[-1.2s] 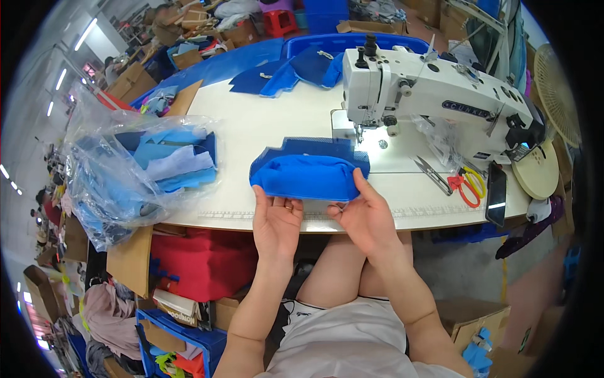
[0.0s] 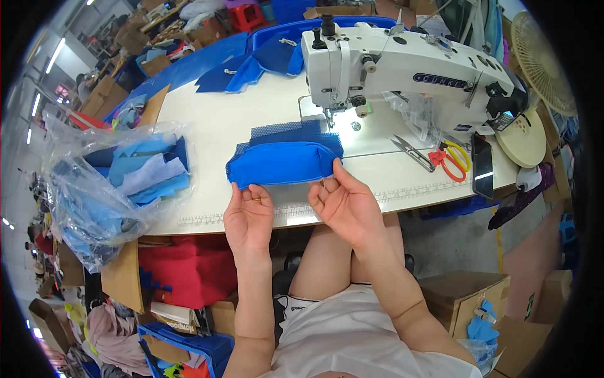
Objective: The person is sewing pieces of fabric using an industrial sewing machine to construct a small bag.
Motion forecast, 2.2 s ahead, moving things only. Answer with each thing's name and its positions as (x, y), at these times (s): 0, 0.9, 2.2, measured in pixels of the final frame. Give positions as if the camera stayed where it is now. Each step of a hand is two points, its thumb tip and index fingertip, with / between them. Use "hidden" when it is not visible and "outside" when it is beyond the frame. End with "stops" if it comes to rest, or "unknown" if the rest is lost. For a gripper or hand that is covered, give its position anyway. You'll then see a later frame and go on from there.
blue fabric pouch with navy mesh panel: (283, 159) (294, 174) (295, 170)
left hand: (229, 185)/(236, 175) (275, 174)/(291, 165) (255, 176)/(276, 166)
right hand: (341, 162)/(332, 164) (332, 175)/(324, 186) (359, 156)/(353, 163)

